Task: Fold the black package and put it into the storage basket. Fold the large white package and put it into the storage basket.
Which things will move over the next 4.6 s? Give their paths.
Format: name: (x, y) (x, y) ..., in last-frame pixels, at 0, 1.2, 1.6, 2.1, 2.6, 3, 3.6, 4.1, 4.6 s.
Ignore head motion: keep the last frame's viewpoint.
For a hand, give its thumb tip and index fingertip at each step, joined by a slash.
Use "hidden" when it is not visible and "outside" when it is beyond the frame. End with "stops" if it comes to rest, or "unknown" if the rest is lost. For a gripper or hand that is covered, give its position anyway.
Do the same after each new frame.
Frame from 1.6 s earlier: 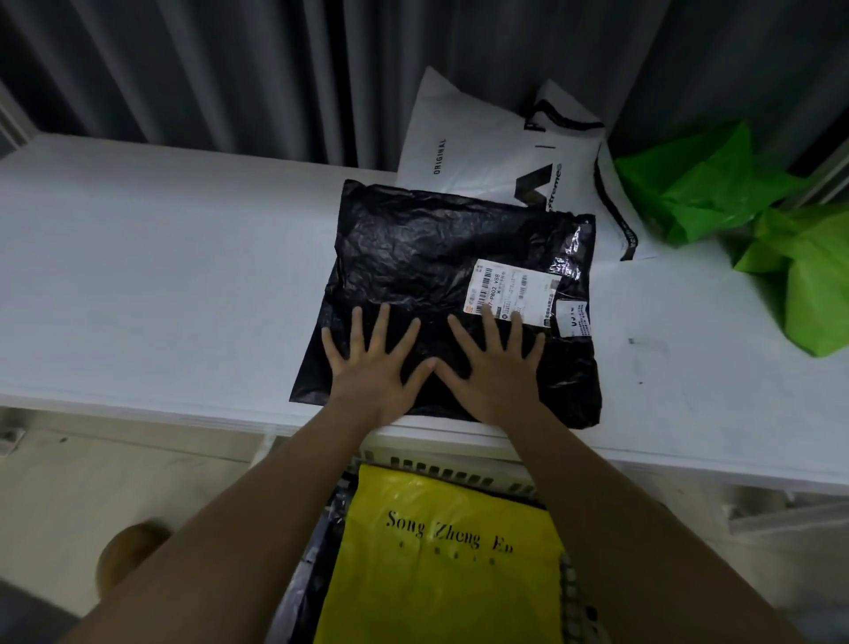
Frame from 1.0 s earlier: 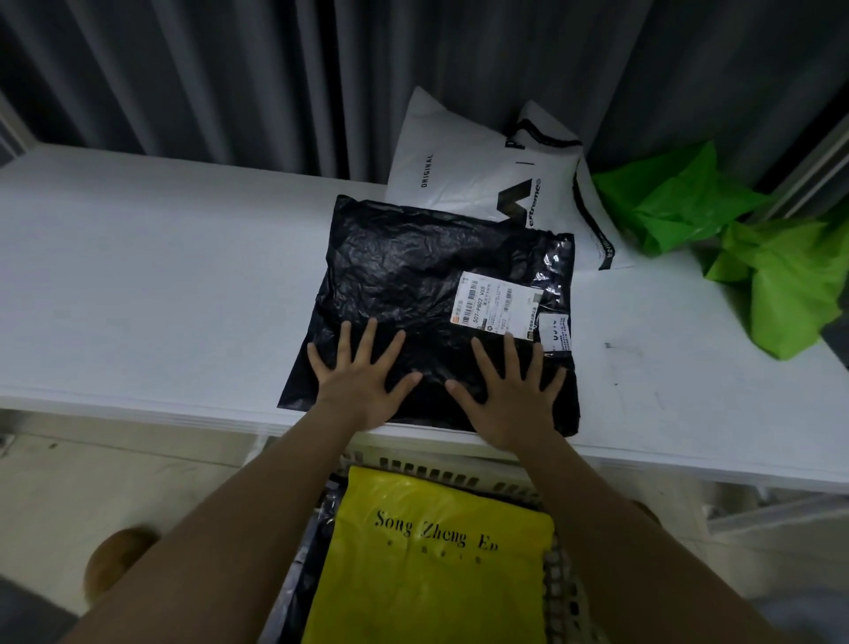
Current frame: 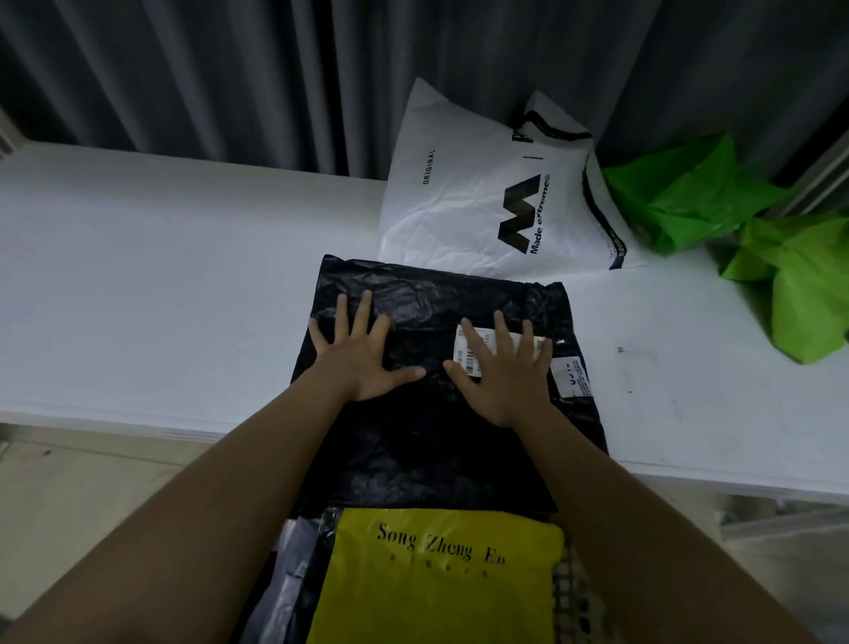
black plastic mailer with white labels: (438, 392) (420, 482) (411, 590) (408, 640) (409, 639) (409, 639) (431, 539) stops
left hand: (426, 372)/(393, 320) (289, 422)/(273, 429) (279, 542)/(273, 503) (347, 585)/(332, 504) outside/(392, 558) outside/(393, 564) (417, 448)/(408, 437) (459, 221)/(454, 195) (438, 192)/(425, 150)
right hand: (446, 363)/(465, 315) (561, 452)/(588, 399) (551, 576)/(565, 514) outside/(502, 548) outside/(424, 576) outside/(423, 574) (465, 460)/(470, 455) (535, 242)/(523, 229) (507, 178)/(524, 121)

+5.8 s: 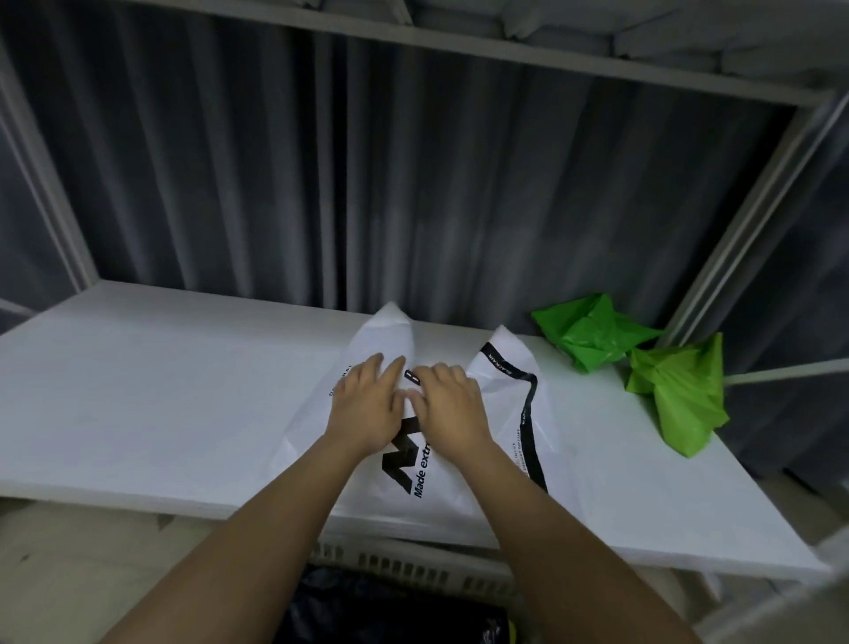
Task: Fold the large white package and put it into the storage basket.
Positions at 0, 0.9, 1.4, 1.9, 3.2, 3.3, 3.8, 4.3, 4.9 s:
left hand: (402, 386)/(400, 352) (432, 404)/(428, 380) (405, 416)/(399, 378) (403, 415)/(395, 379) (422, 385)/(416, 355) (422, 386)/(416, 356) (421, 390)/(416, 361) (420, 393)/(414, 364) (421, 398)/(415, 369)
right hand: (410, 385)/(414, 370) (443, 411)/(451, 392) (437, 413)/(454, 379) (433, 406)/(448, 380) (427, 389)/(444, 357) (426, 390)/(444, 358) (426, 394)/(442, 363) (424, 398)/(442, 367) (424, 402)/(441, 372)

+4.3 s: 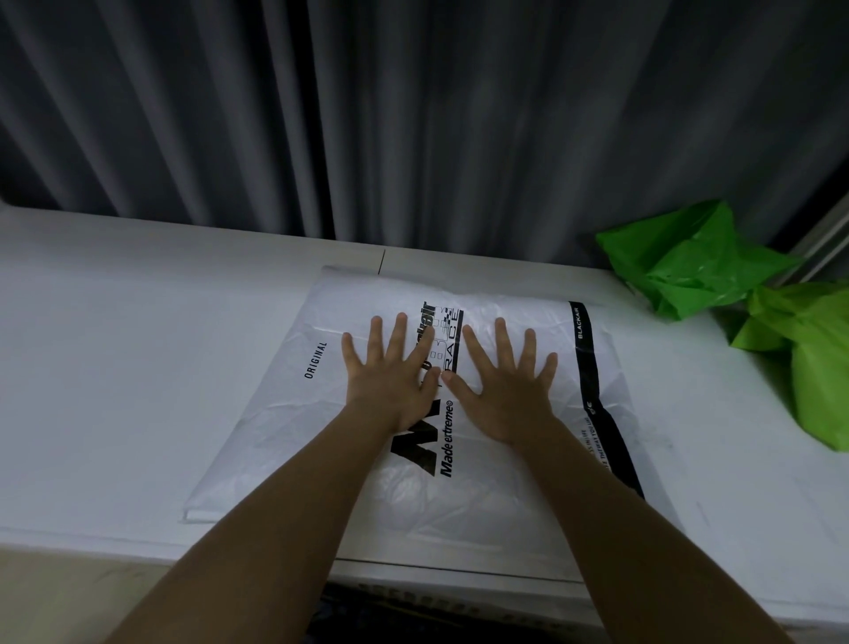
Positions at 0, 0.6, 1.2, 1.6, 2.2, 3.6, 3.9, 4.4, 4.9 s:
large white mailer with black logo: (430, 396) (430, 395) (432, 403) (433, 407) (431, 408) (365, 452) (337, 464) (359, 444) (419, 428)
left hand: (439, 363)/(429, 318) (440, 369)/(430, 325) (400, 456)/(377, 386) (400, 473)/(375, 398) (401, 474)/(375, 403) (334, 513)/(334, 453) (362, 482)/(298, 431) (311, 492)/(343, 419) (385, 507)/(370, 428)
right hand: (445, 371)/(470, 322) (445, 376)/(469, 328) (479, 462)/(509, 392) (474, 481)/(508, 411) (474, 485)/(505, 416) (502, 465)/(532, 411) (458, 501)/(486, 489) (450, 536)/(449, 459) (425, 543)/(441, 554)

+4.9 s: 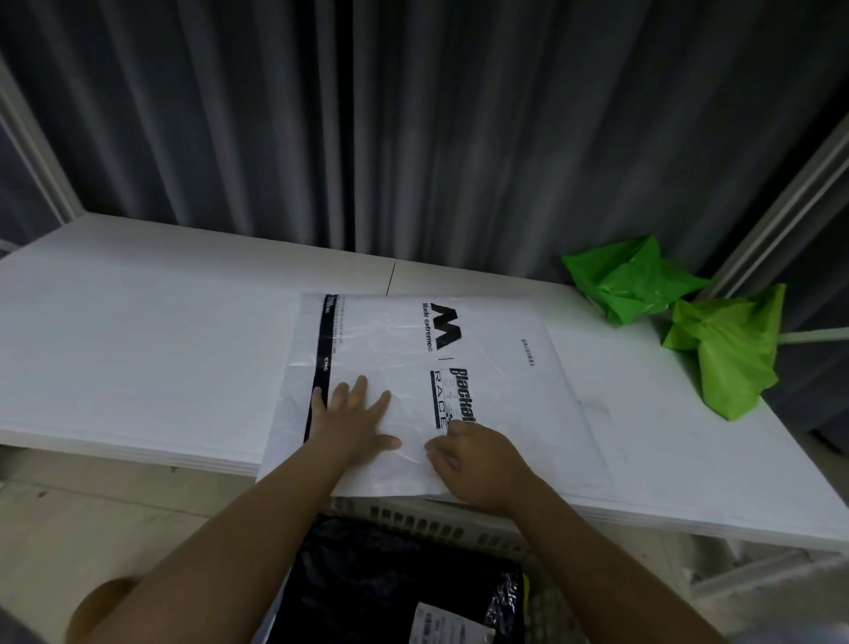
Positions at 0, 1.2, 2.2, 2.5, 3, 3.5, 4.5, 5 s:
large white mailer with black logo: (424, 381) (438, 381) (435, 397) stops
left hand: (398, 437)/(386, 386) (416, 425)/(405, 382) (439, 391)/(416, 335) (438, 393)/(416, 341) (438, 394)/(415, 344) (430, 359)/(409, 312) (419, 424)/(392, 370) (411, 432)/(386, 379)
right hand: (428, 448)/(437, 464) (443, 440)/(466, 392) (443, 390)/(468, 339) (442, 393)/(467, 345) (443, 395)/(465, 349) (442, 360)/(460, 318) (449, 424)/(473, 377) (445, 442)/(470, 391)

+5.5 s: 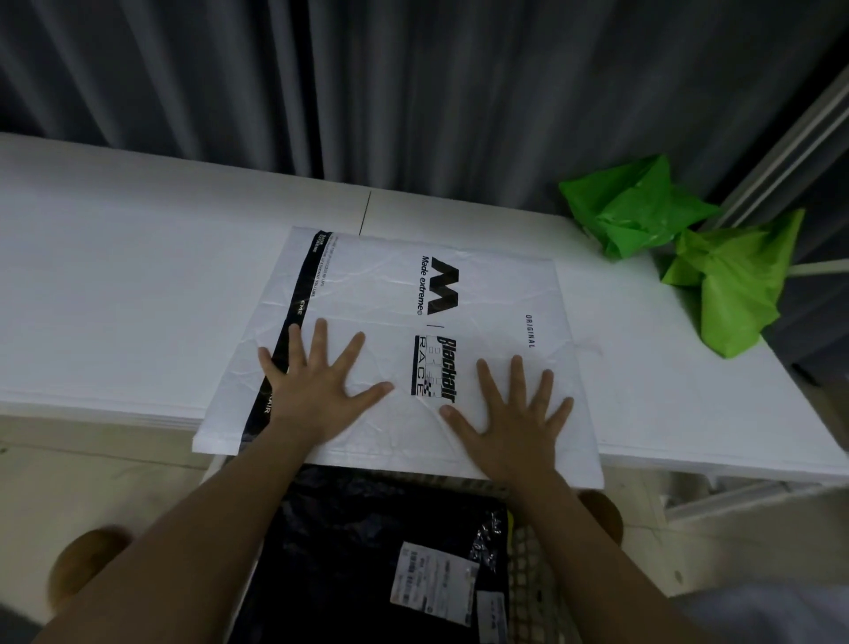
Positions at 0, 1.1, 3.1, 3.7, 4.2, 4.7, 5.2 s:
large white mailer with black logo: (411, 343) (422, 392) (386, 558) (382, 585) (375, 608) (369, 622) (407, 500)
left hand: (389, 383)/(360, 326) (409, 387)/(368, 349) (227, 540)/(210, 487) (286, 550)/(299, 509) (332, 593)/(360, 495) (330, 594)/(355, 504) (361, 530)/(357, 516)
right hand: (447, 407)/(485, 354) (423, 371)/(449, 327) (499, 607)/(524, 553) (458, 567)/(468, 539) (406, 629)/(411, 523) (401, 633)/(408, 530) (423, 562)/(424, 545)

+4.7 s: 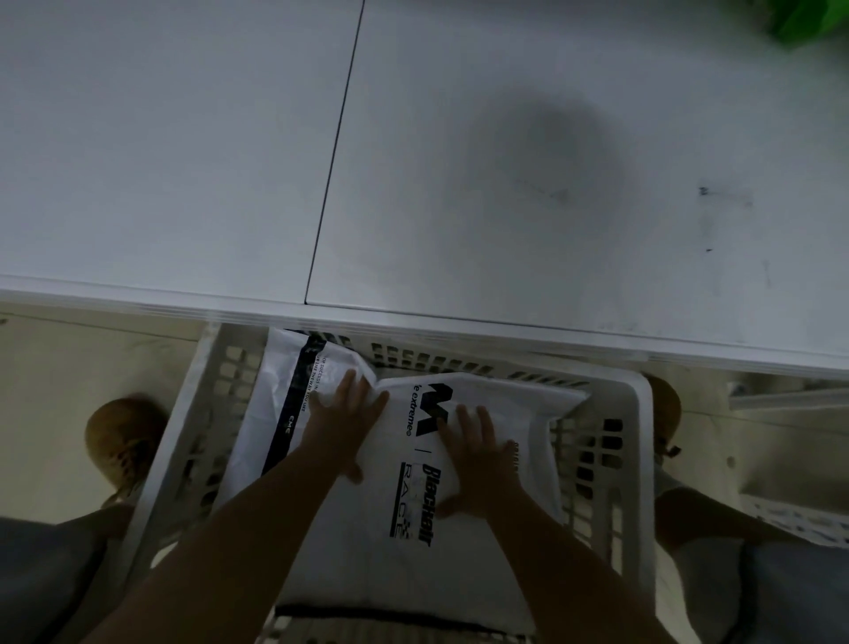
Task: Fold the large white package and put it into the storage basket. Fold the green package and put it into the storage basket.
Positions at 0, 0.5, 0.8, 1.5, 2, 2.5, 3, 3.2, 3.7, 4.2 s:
large white mailer with black logo: (402, 471) (433, 367) stops
lime green plastic mailer: outside outside outside outside outside outside (680, 139) (538, 147) (390, 62) (518, 157)
left hand: (359, 473)/(382, 386) (387, 427)/(382, 408) (440, 411)/(425, 400) outside outside outside (820, 184)/outside outside unknown
right hand: (434, 509)/(441, 413) (461, 459)/(461, 437) (494, 456)/(511, 439) outside outside outside outside outside (702, 95)/outside (513, 83)/outside

